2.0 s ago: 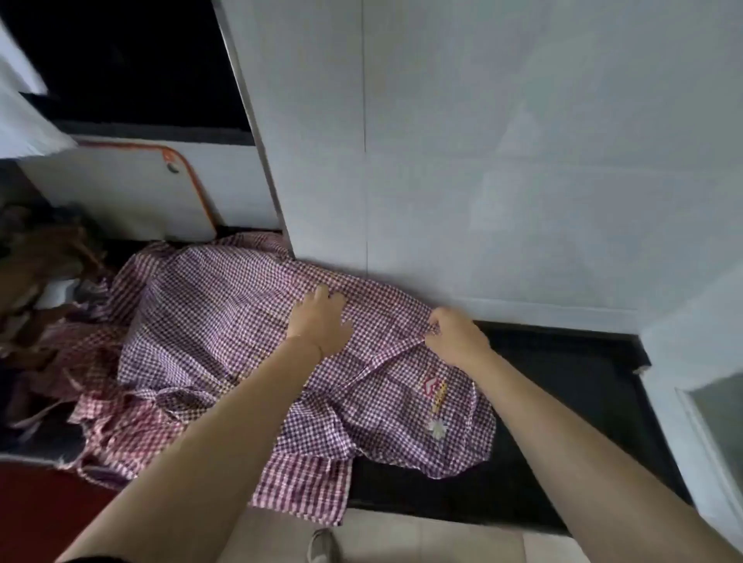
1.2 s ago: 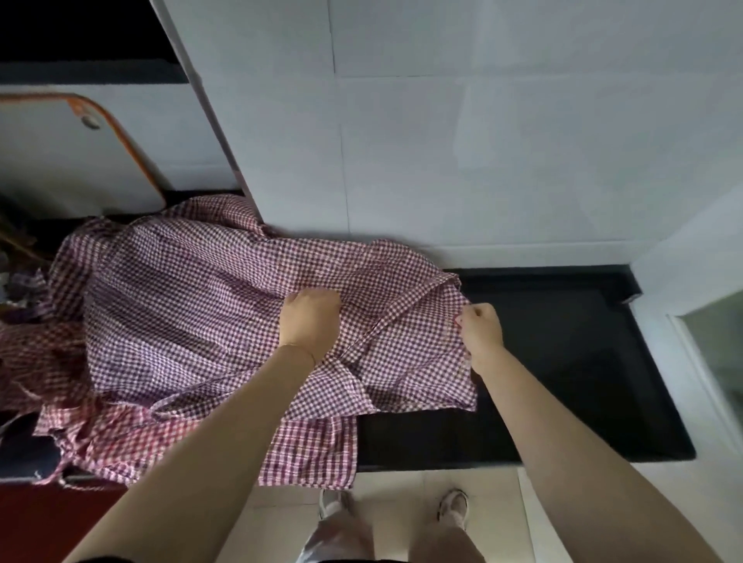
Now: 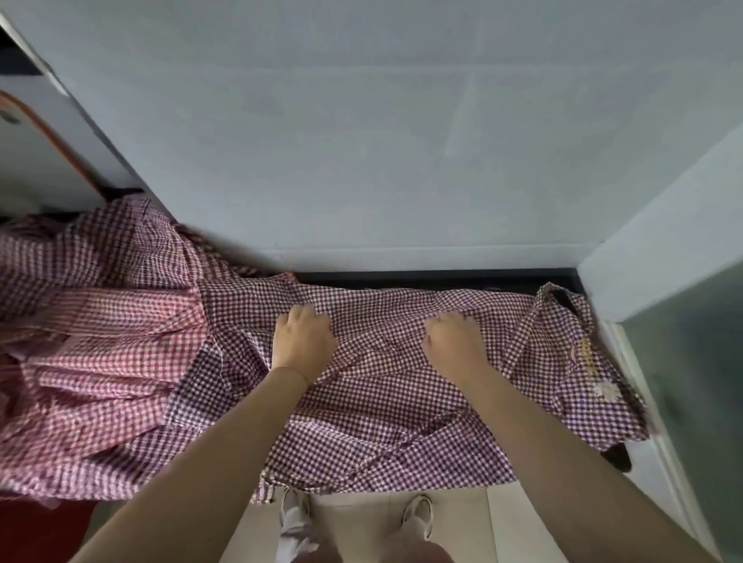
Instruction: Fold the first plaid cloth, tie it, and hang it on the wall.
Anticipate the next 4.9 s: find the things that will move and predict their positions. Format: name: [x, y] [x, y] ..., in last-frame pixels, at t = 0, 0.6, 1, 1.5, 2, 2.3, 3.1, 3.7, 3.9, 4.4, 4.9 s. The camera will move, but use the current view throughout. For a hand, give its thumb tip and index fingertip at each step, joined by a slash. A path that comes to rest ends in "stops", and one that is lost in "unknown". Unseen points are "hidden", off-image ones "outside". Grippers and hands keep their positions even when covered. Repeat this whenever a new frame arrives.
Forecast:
purple plaid apron with flower patch: [389, 389] [385, 405] [383, 403] [387, 396] [391, 392] [404, 401] [401, 367] [410, 365] [411, 371] [413, 399] [425, 414]
left hand: [328, 329]/[321, 328] [294, 300]/[287, 290] [295, 298]/[292, 297] [319, 301]/[313, 287] [308, 271]/[302, 290] [310, 276]/[301, 285] [264, 230]/[268, 238] [250, 225]/[259, 230] [263, 226]/[263, 224] [289, 335]/[281, 335] [305, 339]/[297, 316]
right hand: [425, 333]/[429, 331] [420, 334]/[423, 306] [416, 323]/[420, 328] [428, 301]/[420, 299] [411, 284]/[420, 312] [452, 315]/[464, 323] [493, 229]/[480, 220] [514, 261]/[523, 258] [531, 263]/[541, 266] [502, 360]/[500, 332] [419, 356]/[426, 329]

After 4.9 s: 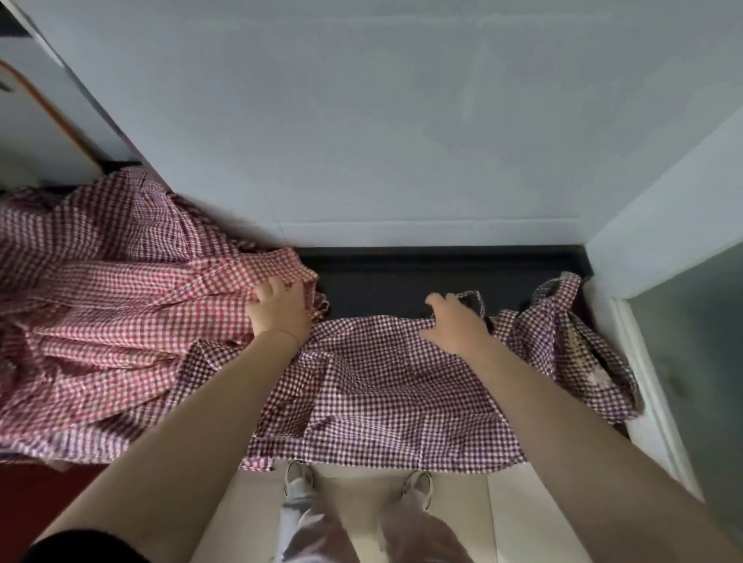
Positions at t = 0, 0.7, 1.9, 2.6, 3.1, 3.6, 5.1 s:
purple plaid apron with flower patch: [424, 389] [424, 337] [392, 338] [390, 337] [402, 337] [411, 344] [417, 330]
red and white plaid cloth: [128, 325] [128, 325] [35, 328] [33, 329] [33, 329] [33, 329] [61, 341]
left hand: [305, 313]/[296, 290] [264, 303]/[265, 311] [221, 287]/[213, 293] [290, 303]/[286, 304] [240, 338]/[240, 341] [264, 329]/[258, 339] [228, 319]/[219, 308]
right hand: [419, 332]/[427, 305] [336, 338]/[360, 296] [373, 277]/[367, 274] [343, 288]/[342, 285] [323, 336]/[344, 304] [341, 348]/[359, 311] [325, 295]/[332, 298]

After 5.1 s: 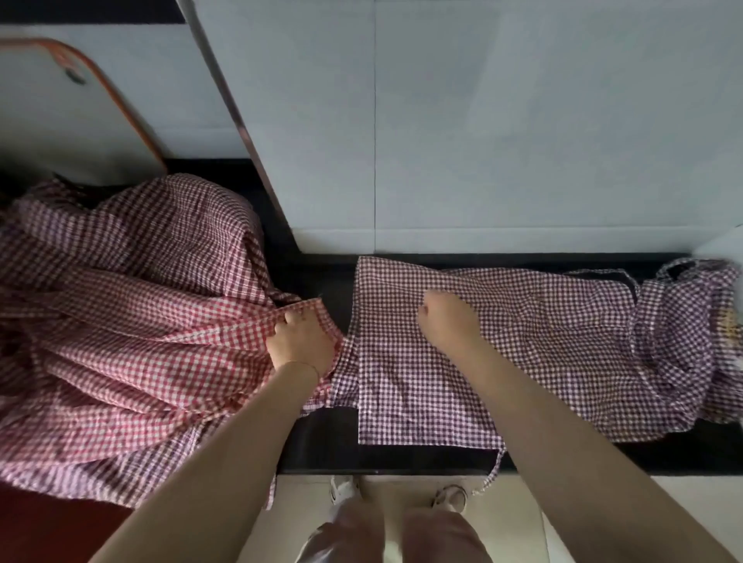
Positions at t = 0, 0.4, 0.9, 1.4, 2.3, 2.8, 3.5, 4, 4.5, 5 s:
purple plaid apron with flower patch: [534, 348] [528, 356] [535, 357] [517, 365] [532, 369] [556, 370] [523, 366] [509, 363] [535, 370] [538, 357]
red and white plaid cloth: [145, 354] [133, 341] [161, 338] stops
left hand: [319, 331]/[305, 319] [304, 317]/[280, 292] [360, 390]/[364, 343] [339, 342]/[332, 363] [378, 431]/[369, 440] [369, 343]/[365, 342] [340, 425]/[307, 414] [457, 421]/[434, 395] [646, 437]/[640, 415] [543, 353]/[532, 301]
right hand: [422, 307]/[429, 310] [361, 373]/[391, 331] [409, 329]/[428, 330] [361, 354]/[370, 358] [595, 440]/[591, 437] [627, 361]/[599, 354] [558, 439]/[550, 435] [623, 437]/[628, 443] [638, 360]/[636, 363] [646, 364]/[631, 356]

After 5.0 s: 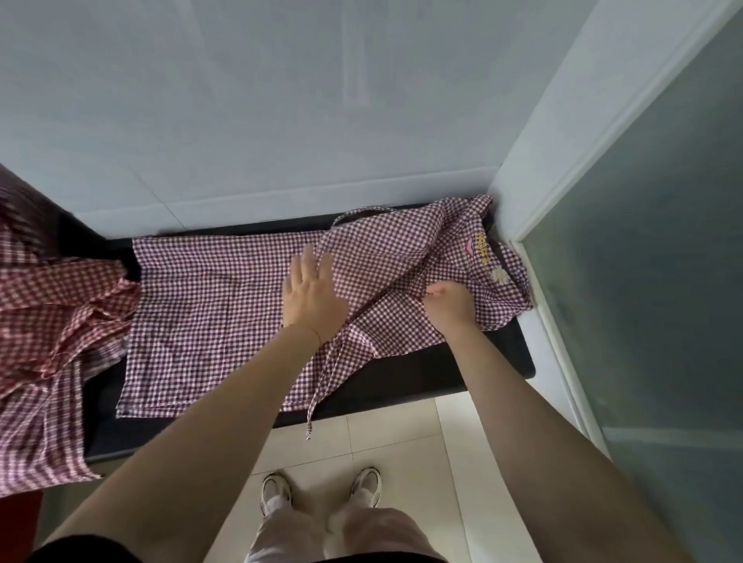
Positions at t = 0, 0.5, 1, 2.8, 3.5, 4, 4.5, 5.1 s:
purple plaid apron with flower patch: [337, 304] [332, 299] [336, 312] [330, 314] [321, 320] [326, 323] [337, 314] [307, 320]
left hand: [336, 299]/[323, 252] [349, 317]/[340, 293] [325, 328]/[305, 298] [293, 388]/[296, 371] [248, 382]/[246, 378] [248, 384]/[235, 373] [188, 392]/[153, 386] [135, 331]/[139, 339]
right hand: [428, 295]/[424, 291] [410, 309]/[404, 311] [408, 314]/[418, 300] [402, 364]/[409, 361] [336, 377]/[332, 370] [315, 375]/[328, 372] [315, 366]/[325, 335] [233, 388]/[224, 376]

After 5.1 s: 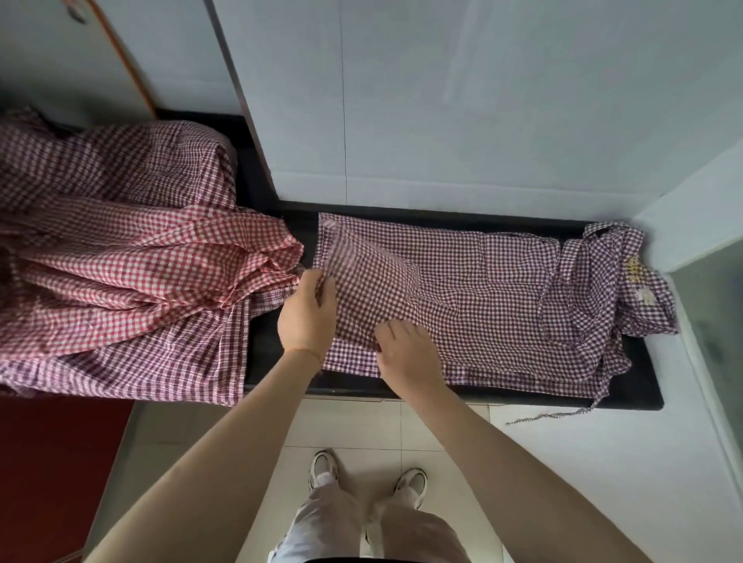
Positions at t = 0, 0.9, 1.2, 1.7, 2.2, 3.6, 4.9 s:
left hand: [327, 281]/[326, 289] [306, 342]/[311, 349] [320, 331]/[313, 330] [306, 353]/[302, 349] [310, 337]/[315, 341] [316, 334]/[311, 347] [377, 294]/[367, 239]
right hand: [383, 352]/[379, 340] [350, 373]/[362, 349] [363, 386]/[369, 373] [331, 338]/[338, 344] [330, 344]/[326, 342] [323, 332]/[320, 300] [366, 279]/[370, 251]

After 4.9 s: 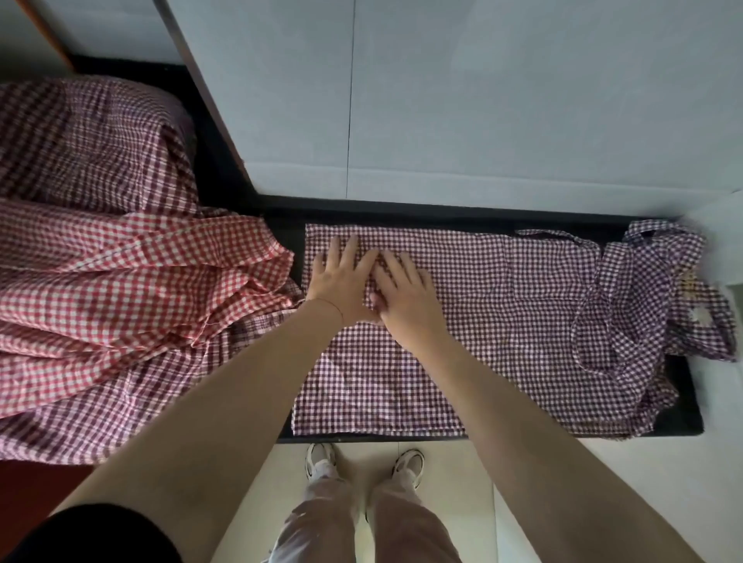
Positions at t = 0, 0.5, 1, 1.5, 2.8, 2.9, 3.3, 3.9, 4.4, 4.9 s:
purple plaid apron with flower patch: [499, 331] [496, 339] [485, 335] [511, 334] [399, 333] [400, 337] [392, 337] [408, 333] [380, 339] [389, 337]
left hand: [387, 315]/[372, 244] [403, 289]/[392, 249] [429, 300]/[402, 269] [385, 299]/[326, 293] [328, 353]/[328, 284] [355, 331]/[341, 280] [484, 334]/[478, 282] [497, 328]/[470, 278] [449, 293]/[439, 289] [440, 288]/[416, 290]
right hand: [373, 295]/[376, 258] [421, 310]/[429, 279] [543, 307]/[559, 281] [517, 313]/[528, 273] [446, 321]/[458, 286] [493, 306]/[500, 279] [579, 285]/[592, 275] [663, 270]/[641, 278] [592, 296]/[621, 279] [706, 298]/[727, 282]

